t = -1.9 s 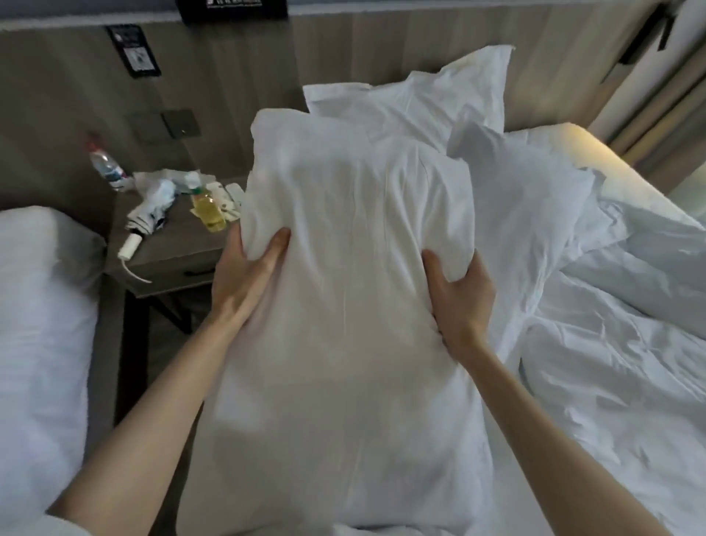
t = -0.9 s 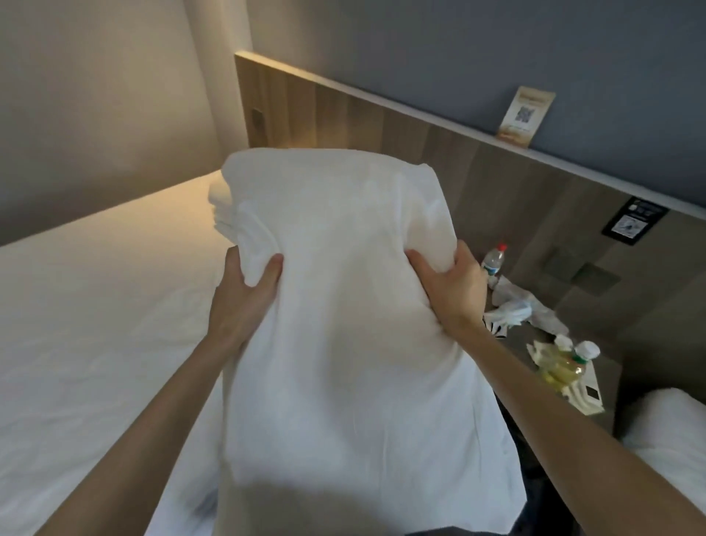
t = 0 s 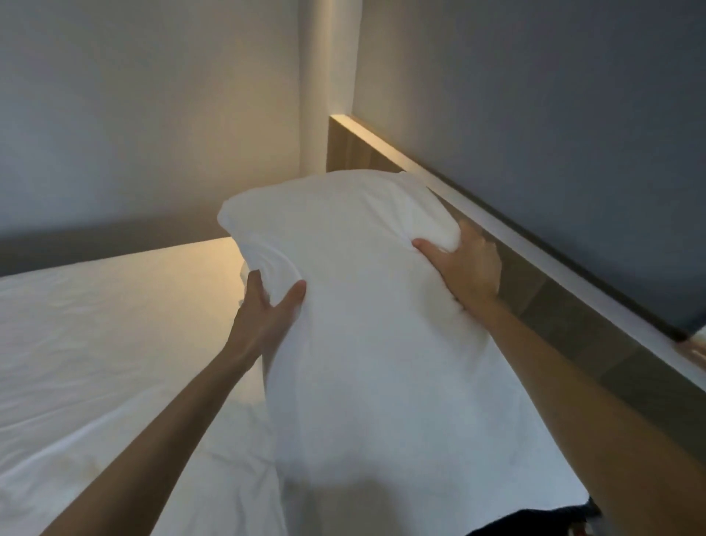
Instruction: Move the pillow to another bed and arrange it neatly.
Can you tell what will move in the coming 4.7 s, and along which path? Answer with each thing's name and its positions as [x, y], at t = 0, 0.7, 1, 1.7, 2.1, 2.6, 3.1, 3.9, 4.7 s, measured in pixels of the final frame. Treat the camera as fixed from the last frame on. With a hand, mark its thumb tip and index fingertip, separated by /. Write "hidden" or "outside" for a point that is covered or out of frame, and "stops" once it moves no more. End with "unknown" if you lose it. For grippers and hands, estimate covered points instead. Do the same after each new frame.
white pillow: [381, 359] [376, 291] [370, 301] [385, 307] [380, 305] [379, 309] [360, 310] stops
left hand: [303, 280]/[277, 273] [353, 258]/[338, 239] [367, 315]/[347, 297] [362, 326]/[322, 316] [365, 340]/[338, 327] [382, 339]/[363, 319] [395, 355]/[384, 323] outside/[498, 518] unknown
right hand: [415, 235]/[449, 227] [382, 253]/[380, 238] [386, 305]/[387, 284] [420, 284]/[441, 284] [429, 299]/[433, 282] [397, 327]/[407, 301] [439, 333]/[438, 309] outside unknown

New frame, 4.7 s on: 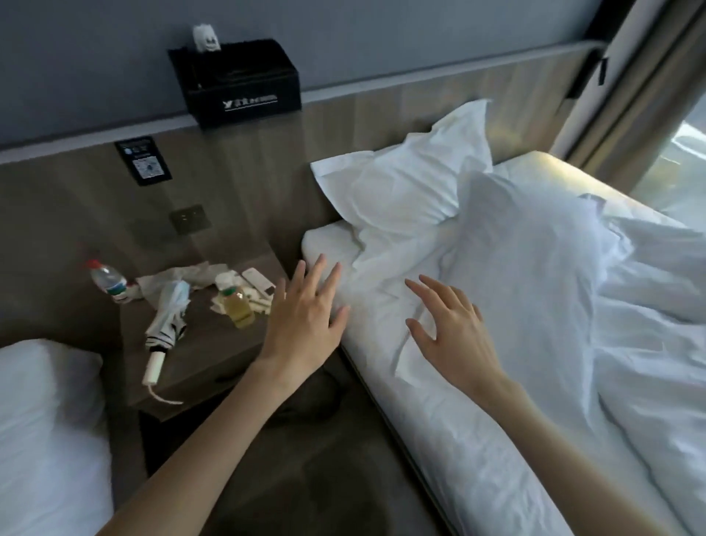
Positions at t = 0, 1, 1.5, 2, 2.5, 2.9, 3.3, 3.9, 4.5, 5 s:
white pillow: [524, 282] [524, 282] [521, 280] [523, 293] [514, 352] [419, 409] outside outside outside outside
left hand: [347, 305]/[336, 263] [503, 243]/[474, 226] [505, 251]/[471, 236] [499, 234]/[465, 222] [467, 261]/[417, 240] [301, 335]/[227, 314] outside unknown
right hand: [411, 320]/[412, 280] [581, 277]/[615, 283] [568, 272]/[606, 278] [582, 259]/[614, 269] [582, 275]/[609, 269] [474, 269]/[495, 237] [32, 353]/[93, 280] outside outside outside

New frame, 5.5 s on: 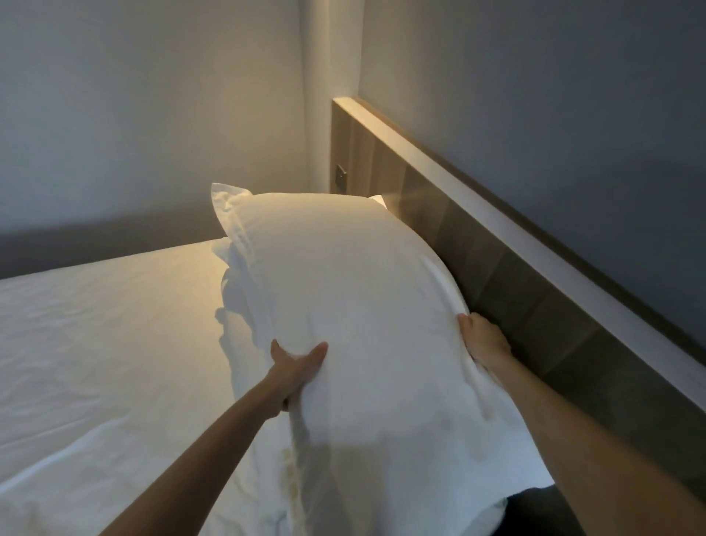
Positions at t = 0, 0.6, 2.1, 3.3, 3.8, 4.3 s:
white pillow: [370, 343] [376, 342] [367, 336] [318, 376] stops
left hand: [326, 340]/[280, 343] [341, 343]/[290, 300] [362, 325]/[348, 293] outside/[310, 472] unknown
right hand: [460, 311]/[464, 331] [435, 292]/[437, 270] [384, 293]/[399, 275] outside/[415, 488] unknown

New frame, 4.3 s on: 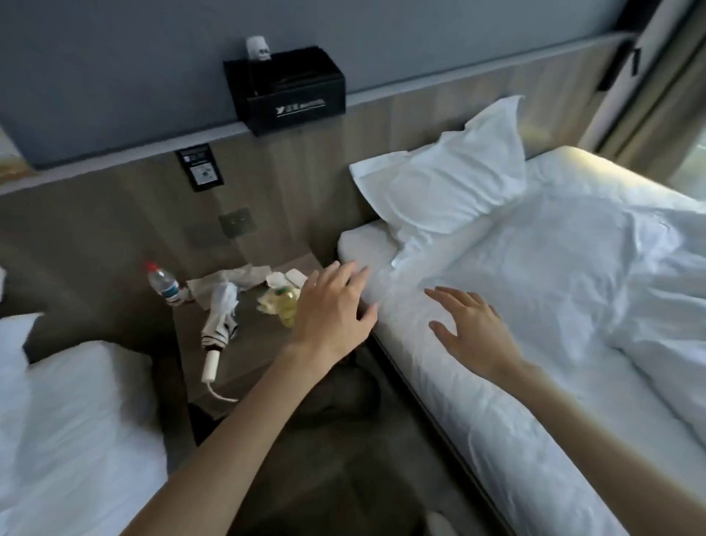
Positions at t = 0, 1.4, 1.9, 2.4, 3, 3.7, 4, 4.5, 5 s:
white pillow: [546, 276] [546, 276] [542, 279] [543, 282] [532, 295] [411, 311] [256, 410] outside outside
left hand: [374, 305]/[363, 271] [519, 230]/[502, 220] [520, 240]/[497, 228] [524, 220]/[503, 221] [515, 200]/[500, 204] [333, 232]/[315, 229] outside unknown
right hand: [433, 320]/[428, 285] [605, 267]/[637, 270] [592, 264]/[630, 284] [623, 252]/[630, 270] [663, 232]/[667, 249] [599, 208]/[597, 226] [390, 276]/[411, 294] unknown

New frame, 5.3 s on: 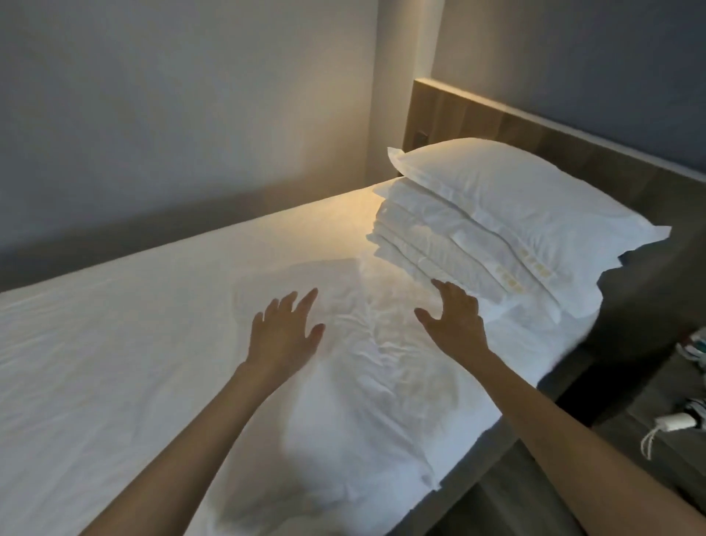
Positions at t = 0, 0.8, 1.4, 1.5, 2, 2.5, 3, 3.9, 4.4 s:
left hand: [322, 320]/[312, 284] outside outside outside outside outside outside unknown
right hand: [416, 310]/[435, 280] outside unknown

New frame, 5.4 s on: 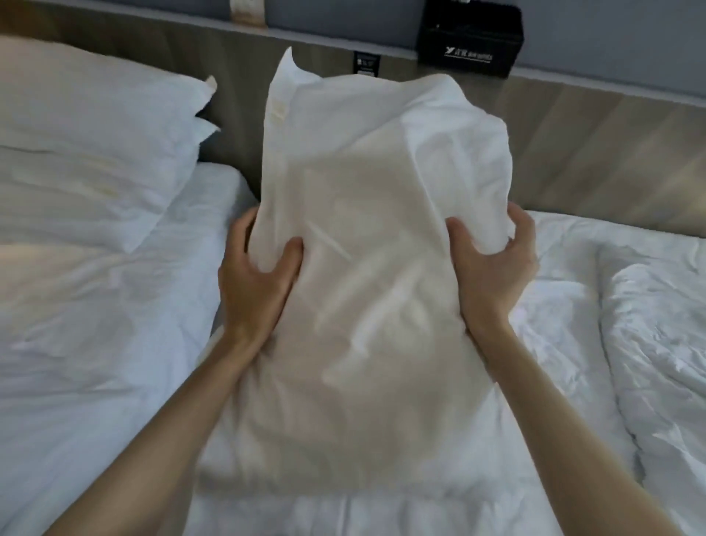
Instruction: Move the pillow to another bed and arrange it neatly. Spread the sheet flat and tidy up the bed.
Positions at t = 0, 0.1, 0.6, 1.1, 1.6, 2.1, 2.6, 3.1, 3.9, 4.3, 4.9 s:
white pillow: [370, 293] [303, 308] outside outside outside outside hidden hidden hidden hidden hidden
white duvet: [659, 365] [659, 365] [659, 365] [659, 365] [659, 365] [659, 365] [659, 365] [659, 365] [659, 365] outside outside
left hand: [298, 238]/[268, 205] [224, 255]/[190, 223] outside outside outside [335, 395]/[344, 336] [511, 352]/[538, 312] [620, 336]/[660, 316] outside [647, 486]/outside outside
right hand: [455, 218]/[499, 202] [393, 213]/[435, 194] outside outside outside [410, 427]/[428, 380] [565, 433]/[594, 412] [652, 463]/[693, 468] outside outside outside

